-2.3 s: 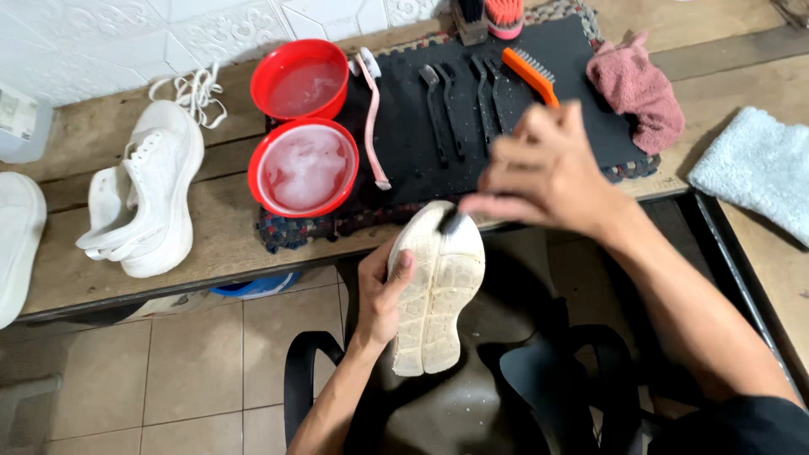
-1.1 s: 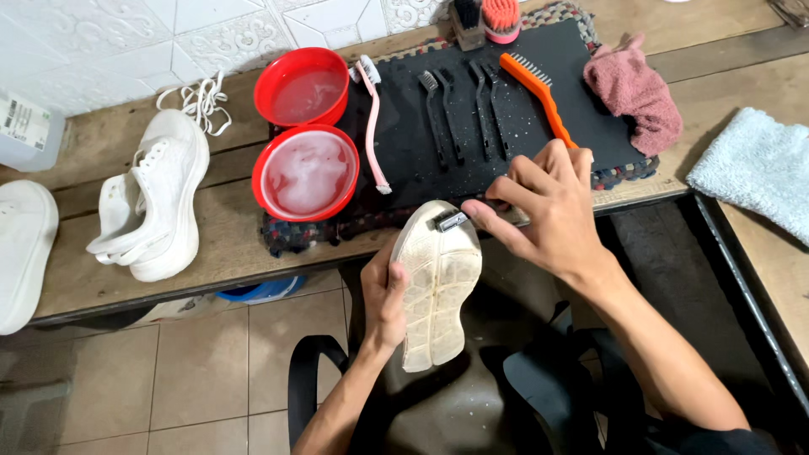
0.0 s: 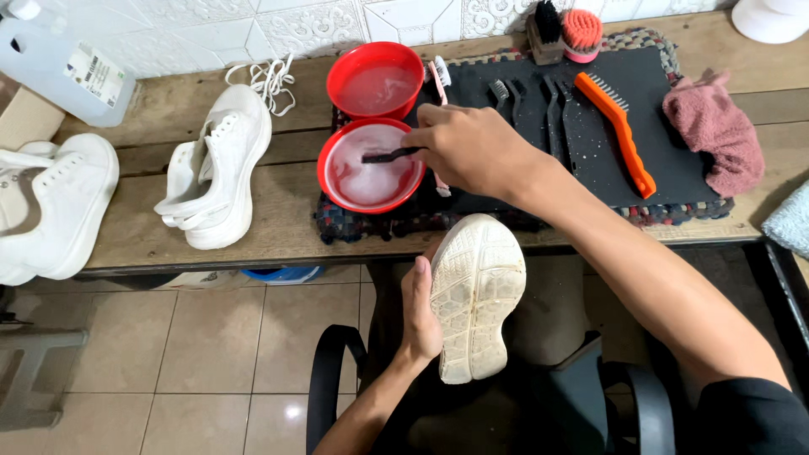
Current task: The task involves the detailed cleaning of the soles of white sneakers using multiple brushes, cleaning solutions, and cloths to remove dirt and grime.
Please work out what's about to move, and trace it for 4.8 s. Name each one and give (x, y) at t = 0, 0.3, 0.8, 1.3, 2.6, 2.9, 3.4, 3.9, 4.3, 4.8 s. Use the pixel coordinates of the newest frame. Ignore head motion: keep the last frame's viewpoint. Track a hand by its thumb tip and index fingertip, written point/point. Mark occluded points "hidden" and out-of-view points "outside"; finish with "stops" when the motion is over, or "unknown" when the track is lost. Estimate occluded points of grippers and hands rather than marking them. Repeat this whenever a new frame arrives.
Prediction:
white sneaker with dirty tan sole: (477, 298) (472, 297) (473, 296) (487, 292) (471, 291) (476, 293) (472, 292) (476, 283) (464, 281) (450, 278)
small black detailing brush: (411, 150) (428, 125) (455, 152) (507, 245) (609, 152) (579, 100) (541, 103) (535, 135) stops
small black detailing brush: (516, 104) (516, 104) (516, 104) (516, 104) (516, 104) (516, 104) (516, 104) (515, 103) (412, 61) (370, 80)
left hand: (420, 256)/(457, 228) (417, 254)/(453, 225) (417, 249)/(455, 223) (441, 258)/(463, 280) (416, 248)/(440, 226) (425, 245)/(451, 228) (425, 242)/(455, 222) (432, 234)/(460, 214) (424, 230)/(459, 209) (412, 228)/(447, 210)
right hand: (425, 153)/(413, 146) (439, 134)/(421, 119) (476, 153)/(452, 143) (498, 245)/(523, 247) (615, 146)/(598, 149) (581, 116)/(583, 109) (534, 117)/(541, 116) (526, 121)/(544, 132) (441, 55)/(449, 59) (406, 89)/(408, 77)

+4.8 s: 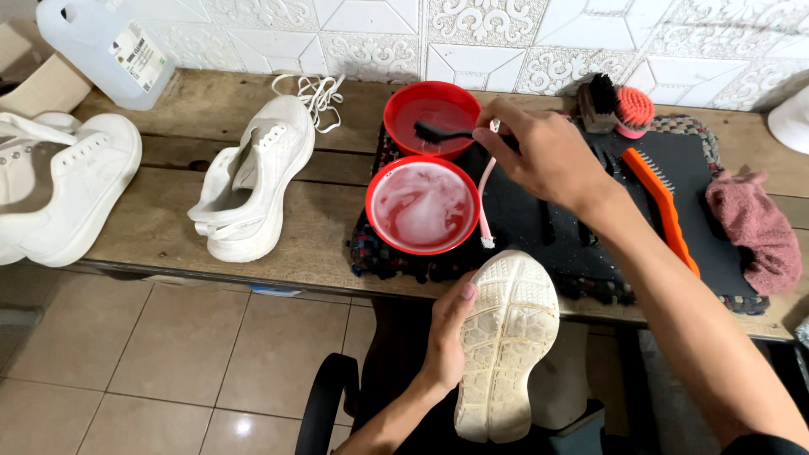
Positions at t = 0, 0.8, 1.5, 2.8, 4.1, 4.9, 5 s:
white sneaker with dirty tan sole: (504, 344) (517, 354) (540, 361) (541, 376) (546, 363) (534, 360) (547, 361)
small black detailing brush: (478, 135) (532, 218) (677, 340) (715, 347) (731, 360) (727, 350) (714, 342)
left hand: (472, 284)/(504, 268) (471, 294)/(506, 276) (498, 307)/(520, 296) (522, 314)/(495, 341) (509, 314)/(527, 290) (540, 345)/(528, 330) (551, 347)/(537, 333)
right hand: (480, 139)/(482, 127) (533, 213)/(522, 203) (603, 301)/(630, 308) (595, 336)/(620, 297) (590, 297)/(617, 313) (607, 273)/(622, 319) (594, 284)/(605, 327)

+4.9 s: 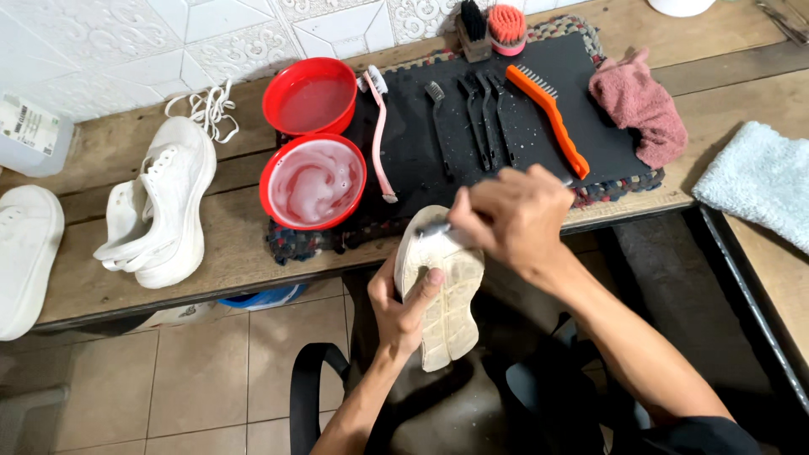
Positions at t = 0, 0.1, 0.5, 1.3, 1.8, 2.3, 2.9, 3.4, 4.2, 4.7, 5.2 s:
white sneaker with dirty tan sole: (441, 288) (445, 285) (443, 291) (439, 296) (455, 289) (453, 293) (447, 294) (440, 272) (437, 246) (443, 245) (455, 250)
small black detailing brush: (460, 222) (461, 219) (452, 221) (543, 145) stops
pink cloth: (638, 106) (638, 106) (638, 106) (638, 106) (614, 123) (501, 156) (435, 232) (430, 261) (566, 254) (586, 100) (586, 100)
left hand: (440, 273)/(434, 263) (442, 272)/(435, 264) (440, 275)/(433, 269) (418, 274)/(426, 234) (412, 265)/(431, 226) (412, 269)/(436, 234) (414, 262)/(431, 260) (372, 234)/(407, 261) (368, 189)/(382, 165) (377, 183)/(382, 152) (440, 247)/(428, 190)
right hand: (462, 189)/(491, 227) (457, 203)/(483, 239) (458, 189)/(480, 221) (565, 125)/(577, 117) (626, 110)/(622, 111) (484, 180)/(504, 202) (458, 242)/(479, 238) (455, 277)/(449, 280) (584, 238)/(566, 245) (557, 143)/(565, 127) (467, 257)/(495, 199)

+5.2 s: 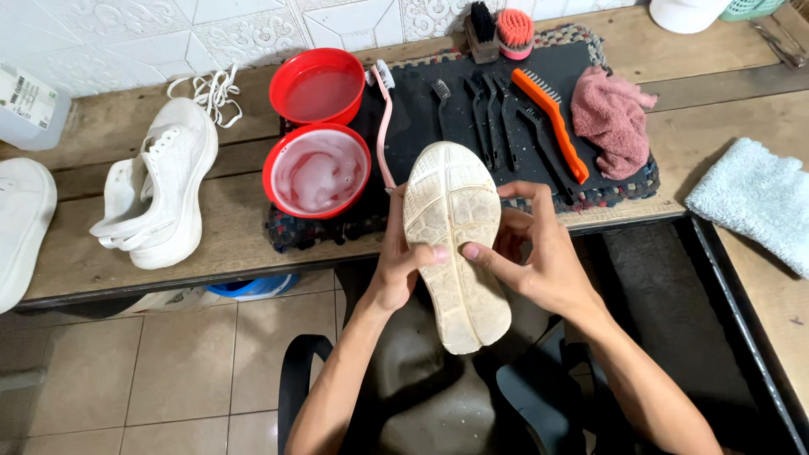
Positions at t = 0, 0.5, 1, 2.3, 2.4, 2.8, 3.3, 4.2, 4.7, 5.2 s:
white sneaker with dirty tan sole: (455, 246) (447, 247) (427, 254) (457, 231) (458, 232) (461, 235) (466, 213) (465, 195) (454, 202) (461, 225)
pink cloth: (612, 120) (612, 120) (612, 120) (612, 120) (612, 120) (612, 120) (640, 125) (577, 217) (602, 148) (607, 117)
orange wire brush: (555, 123) (553, 115) (555, 76) (544, 83) (544, 85) (547, 99) (542, 101) (542, 101) (542, 101) (529, 98)
left hand: (441, 242)/(430, 187) (425, 242)/(419, 174) (383, 235)/(381, 247) (404, 186)/(422, 177) (404, 187)/(422, 177) (417, 182)/(422, 168) (393, 144)/(403, 131) (416, 113)/(411, 124) (400, 130)/(416, 111) (413, 174)/(435, 163)
right hand: (467, 253)/(496, 198) (547, 135)/(572, 128) (574, 109)/(585, 119) (567, 89)/(568, 77) (564, 92)/(566, 77) (584, 97)/(582, 86) (654, 117)/(655, 128) (571, 199)/(565, 199) (620, 126)/(620, 146) (534, 110)/(556, 103)

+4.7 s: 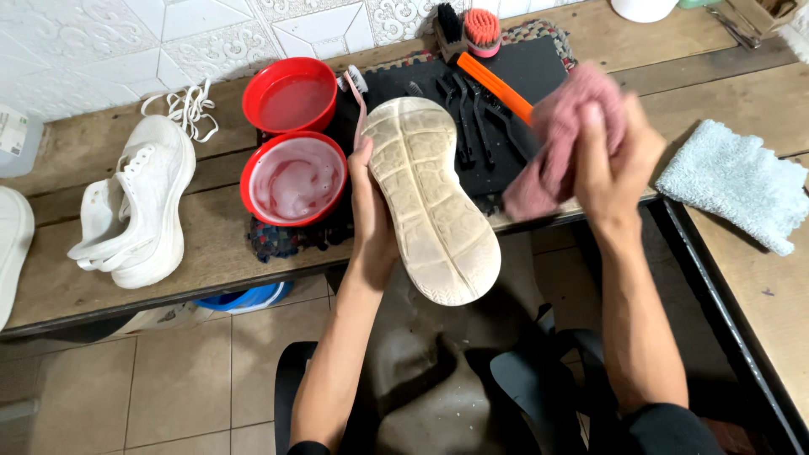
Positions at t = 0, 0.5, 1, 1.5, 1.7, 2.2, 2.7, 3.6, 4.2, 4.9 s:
white sneaker with dirty tan sole: (427, 201) (435, 223) (427, 258) (404, 258) (401, 255) (414, 267) (415, 269) (447, 307) (450, 280) (444, 301)
pink cloth: (566, 139) (582, 107) stops
orange wire brush: (504, 94) (496, 94) (488, 33) (303, 85) (303, 95) (304, 154) (326, 141) (478, 212) (488, 145) (462, 214)
left hand: (366, 134)/(383, 114) (384, 176)/(405, 164) (385, 237)/(408, 201) (367, 244)/(394, 200) (363, 242)/(392, 199) (381, 256)/(408, 208) (378, 254)/(408, 205) (426, 278)/(449, 226) (411, 227)/(448, 223) (415, 231)/(448, 224)
right hand: (581, 117)/(583, 135) (502, 105)/(524, 97) (515, 44)/(521, 47) (306, 79)/(319, 67) (306, 88)/(318, 76) (314, 148)/(308, 131) (336, 157)/(336, 139) (456, 165)/(493, 197) (454, 130)/(479, 162) (425, 168)/(467, 197)

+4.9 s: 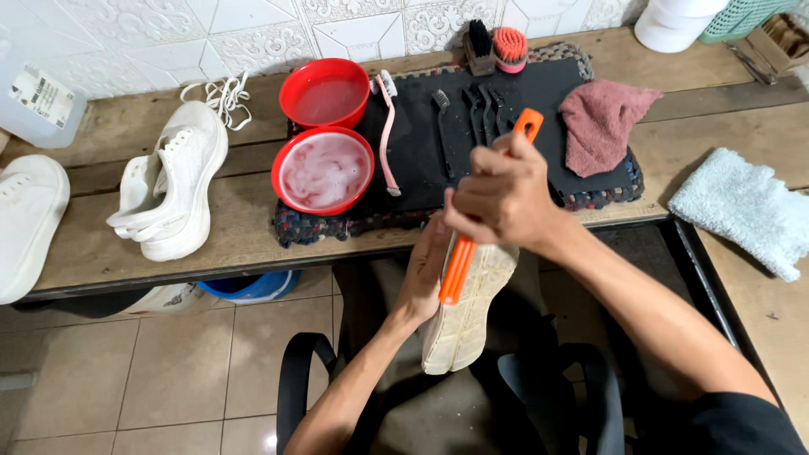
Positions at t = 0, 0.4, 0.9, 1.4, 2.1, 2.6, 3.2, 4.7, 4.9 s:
white sneaker with dirty tan sole: (465, 291) (469, 283) (468, 285) (461, 295) (464, 292) (459, 294) (460, 291) (449, 289) (448, 286)
orange wire brush: (490, 209) (514, 156) (499, 176) (479, 225) (515, 183) (513, 163) (513, 187) (494, 208) (489, 221)
left hand: (443, 223)/(474, 219) (442, 223)/(472, 220) (437, 222)/(464, 227) (436, 223)/(462, 225) (441, 230)/(468, 235) (438, 231)/(463, 237) (430, 229)/(456, 235) (425, 219)/(451, 233) (426, 219)/(449, 233)
right hand: (459, 163)/(496, 194) (479, 148)/(509, 181) (462, 154)/(496, 184) (455, 176)/(486, 212) (479, 160)/(512, 195) (475, 158)/(509, 191) (481, 162)/(511, 199) (470, 169)/(502, 202) (474, 166)/(504, 202)

